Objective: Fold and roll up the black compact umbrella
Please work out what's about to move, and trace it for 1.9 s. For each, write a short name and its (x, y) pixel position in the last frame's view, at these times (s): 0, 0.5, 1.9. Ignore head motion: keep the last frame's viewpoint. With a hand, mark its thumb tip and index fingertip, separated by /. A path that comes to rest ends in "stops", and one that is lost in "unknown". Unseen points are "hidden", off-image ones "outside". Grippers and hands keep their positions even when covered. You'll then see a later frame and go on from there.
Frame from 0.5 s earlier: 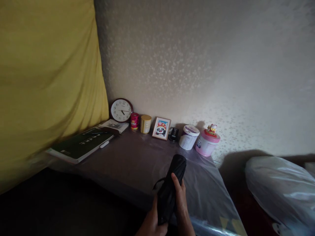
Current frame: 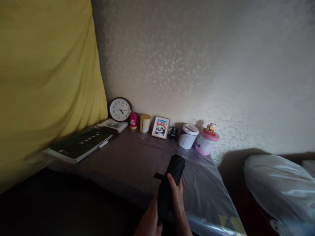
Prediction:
black compact umbrella: (170, 187) (169, 182) (166, 181)
left hand: (159, 224)/(160, 189) (164, 207)/(159, 178) (154, 203)/(160, 178)
right hand: (169, 175)/(172, 172) (169, 174)/(171, 171) (164, 175)/(161, 175)

